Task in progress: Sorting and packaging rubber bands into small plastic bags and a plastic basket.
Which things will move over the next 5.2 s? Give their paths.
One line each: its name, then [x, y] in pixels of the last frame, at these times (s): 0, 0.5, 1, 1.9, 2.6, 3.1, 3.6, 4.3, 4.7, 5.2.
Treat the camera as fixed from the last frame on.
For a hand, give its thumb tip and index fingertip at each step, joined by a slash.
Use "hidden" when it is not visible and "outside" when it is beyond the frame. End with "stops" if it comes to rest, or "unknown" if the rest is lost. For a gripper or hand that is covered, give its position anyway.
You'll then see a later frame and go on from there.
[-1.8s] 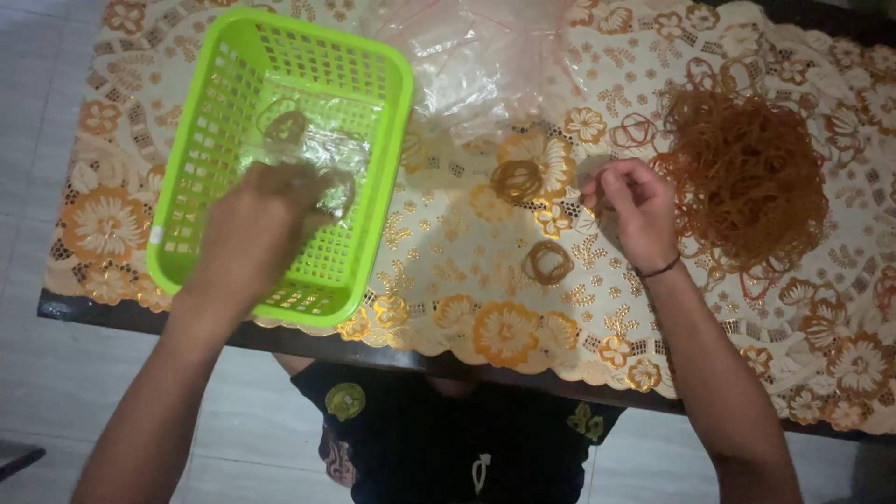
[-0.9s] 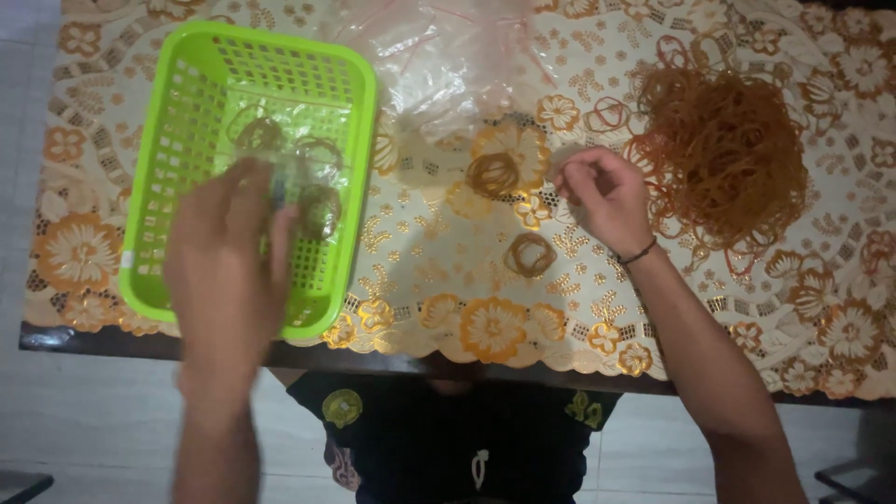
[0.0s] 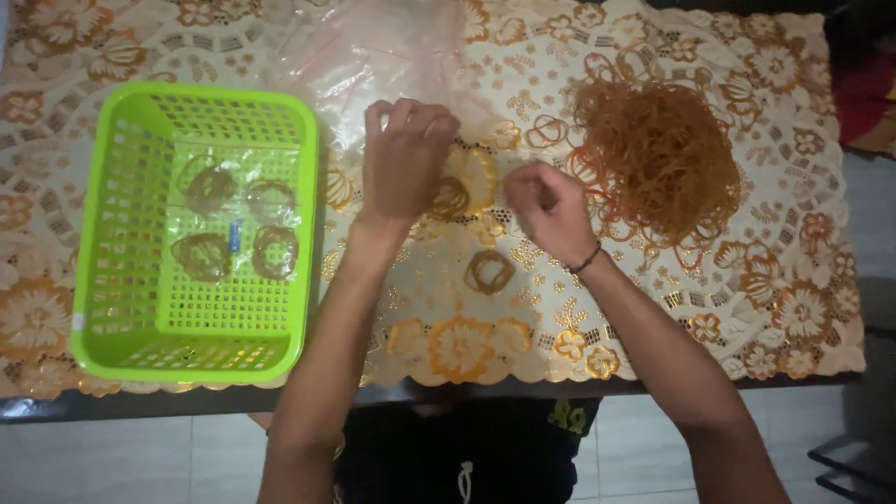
small clear zip bag: [462, 123] [498, 156] [507, 152] [503, 160] [511, 173] [532, 182] [522, 185] [508, 194] [425, 123] [429, 120]
left hand: [448, 132]/[450, 131] [458, 134]/[468, 128] [468, 141]/[465, 135] [519, 201]/[513, 192] [532, 217]/[529, 210] [495, 159]/[488, 141] [530, 202]/[523, 154] [542, 232]/[539, 179] [461, 138]/[429, 84] [455, 134]/[426, 84]
right hand: [509, 182]/[502, 177] [528, 174]/[530, 146] [536, 167]/[537, 159] [533, 181]/[532, 175] [533, 205]/[542, 164] [536, 177]/[533, 176] [537, 183]/[534, 180] [531, 192]/[525, 190] [514, 180]/[500, 184] [468, 202]/[424, 198]

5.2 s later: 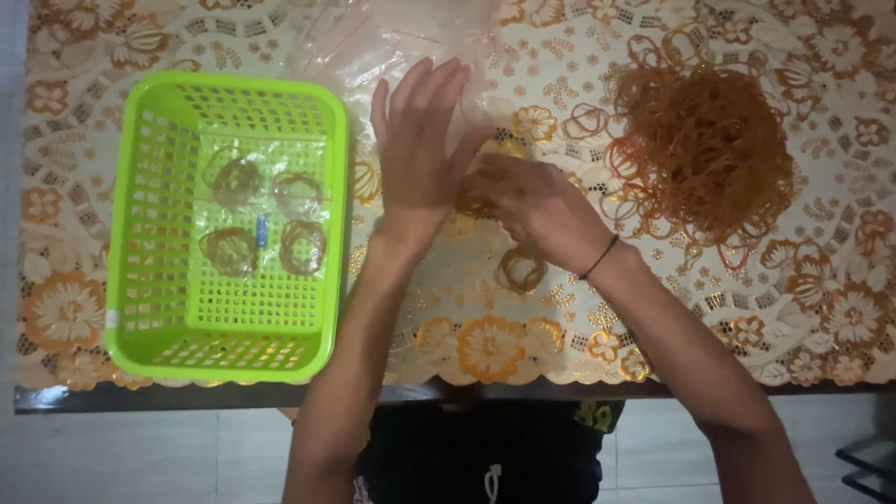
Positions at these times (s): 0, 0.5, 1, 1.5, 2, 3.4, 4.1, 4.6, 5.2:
small clear zip bag: [465, 112] [464, 113] [479, 125] [511, 157] [502, 172] [504, 170] [510, 172] [510, 170] [513, 176]
small bundle of brown rubber bands: [479, 197] [476, 196] [490, 198] [565, 169] stops
left hand: [492, 127]/[463, 72] [499, 131]/[471, 78] [511, 141]/[490, 89] [532, 177]/[522, 137] [518, 215]/[514, 161] [526, 206]/[519, 153] [530, 212]/[522, 154] [535, 213]/[527, 153] [535, 222]/[538, 161]
right hand: [504, 199]/[459, 196] [486, 205]/[456, 200] [500, 195]/[499, 206] [575, 180]/[562, 173] [602, 174]/[600, 164] [603, 180]/[587, 179] [586, 190]/[578, 187] [570, 202]/[566, 198] [552, 203]/[546, 197]

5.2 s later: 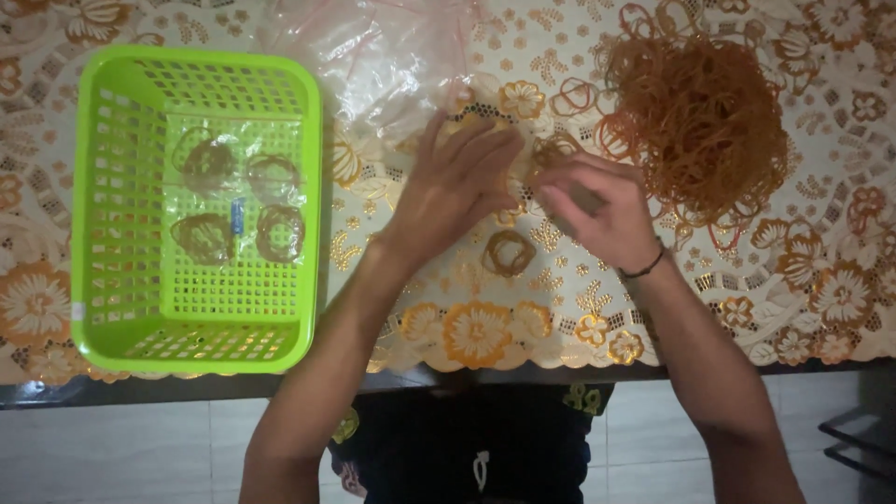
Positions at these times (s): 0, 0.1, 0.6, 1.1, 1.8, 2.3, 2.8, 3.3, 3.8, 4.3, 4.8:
left hand: [523, 205]/[525, 140] [524, 207]/[525, 144] [526, 205]/[524, 140] [530, 210]/[535, 149] [526, 196]/[515, 133] [529, 202]/[521, 143] [531, 205]/[523, 139] [516, 182]/[505, 123] [516, 185]/[505, 124] [518, 189]/[510, 128] [523, 202]/[520, 137]
right hand: [539, 184]/[533, 179] [534, 187]/[533, 178] [537, 175]/[534, 167] [526, 184]/[526, 173] [541, 178]/[526, 162] [540, 187]/[516, 169] [545, 185]/[515, 167] [609, 148]/[596, 142] [586, 175]/[585, 167] [596, 155]/[593, 154] [566, 182]/[566, 177]

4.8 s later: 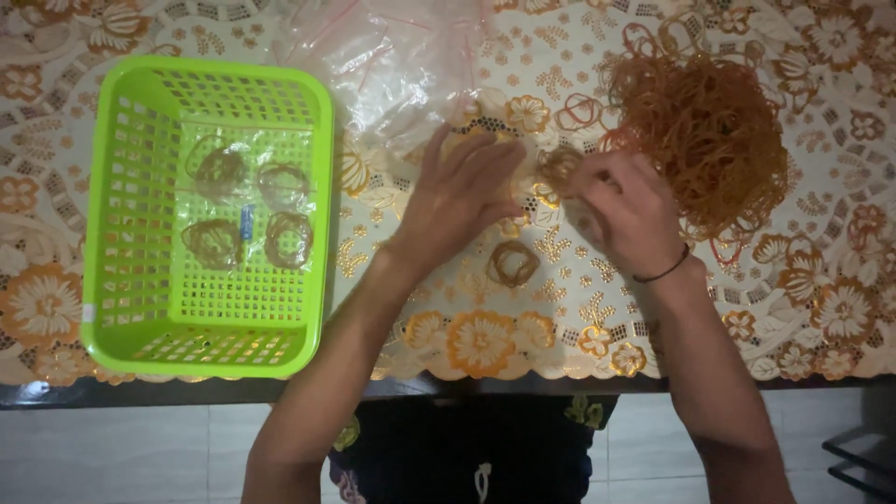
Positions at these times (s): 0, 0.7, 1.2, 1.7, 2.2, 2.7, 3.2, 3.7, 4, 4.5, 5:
right hand: [571, 193]/[571, 188] [533, 197]/[529, 195] [534, 188]/[529, 187] [537, 197]/[518, 190] [607, 161]/[606, 157] [590, 178]/[588, 181] [612, 162]/[606, 161] [609, 154]/[604, 152] [586, 178]/[579, 179] [564, 190]/[555, 190] [564, 184]/[553, 180]

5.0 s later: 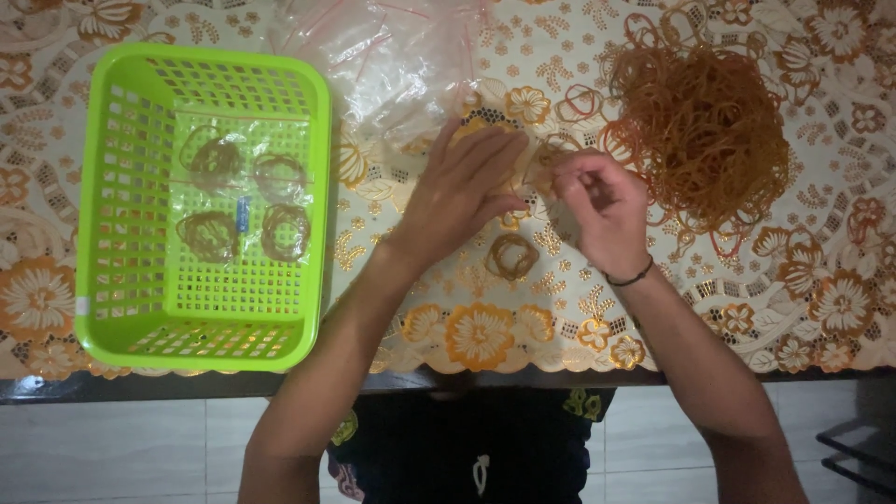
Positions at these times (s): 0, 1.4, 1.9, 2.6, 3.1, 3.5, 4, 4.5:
small clear zip bag: [505, 160] [501, 153] [504, 154] [505, 157] [506, 164] [508, 172] [513, 179] [508, 173]
left hand: [532, 207]/[530, 139] [521, 188]/[509, 128] [521, 192]/[514, 134] [523, 198]/[517, 138] [525, 204]/[525, 149] [531, 206]/[534, 159] [534, 214]/[535, 168] [531, 205]/[529, 157]
right hand: [564, 176]/[553, 171] [573, 188]/[568, 181] [548, 218]/[562, 196] [544, 199]/[550, 191] [568, 187]/[569, 184] [558, 190]/[561, 192] [542, 192]/[540, 187] [527, 188]/[520, 189]

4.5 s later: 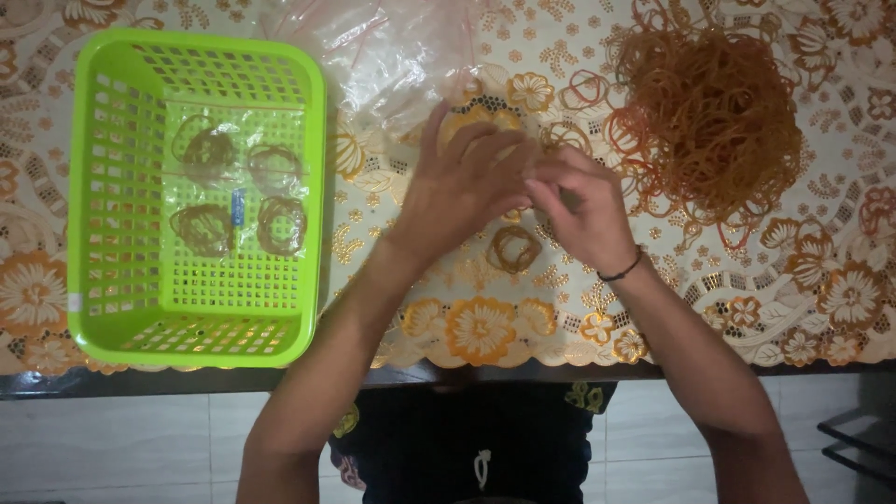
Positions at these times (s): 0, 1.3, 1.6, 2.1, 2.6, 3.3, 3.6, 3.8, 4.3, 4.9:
small clear zip bag: [510, 164] [501, 152] [500, 152] [509, 164] [510, 166] [507, 152] [510, 143] [505, 142] stops
left hand: [534, 197]/[532, 147] [533, 189]/[523, 128] [534, 192]/[524, 134] [544, 206]/[542, 151] [542, 212]/[542, 151] [536, 188]/[523, 130] [531, 173]/[514, 125] [524, 175]/[510, 122] [527, 178]/[513, 121] [522, 169]/[508, 121]
right hand: [529, 179]/[522, 180] [524, 180]/[522, 161] [535, 178]/[531, 174] [521, 193]/[537, 203] [516, 199]/[540, 202] [540, 180]/[514, 151] [590, 149]/[562, 122] [617, 138]/[602, 127] [587, 154]/[583, 148] [634, 126]/[623, 129]

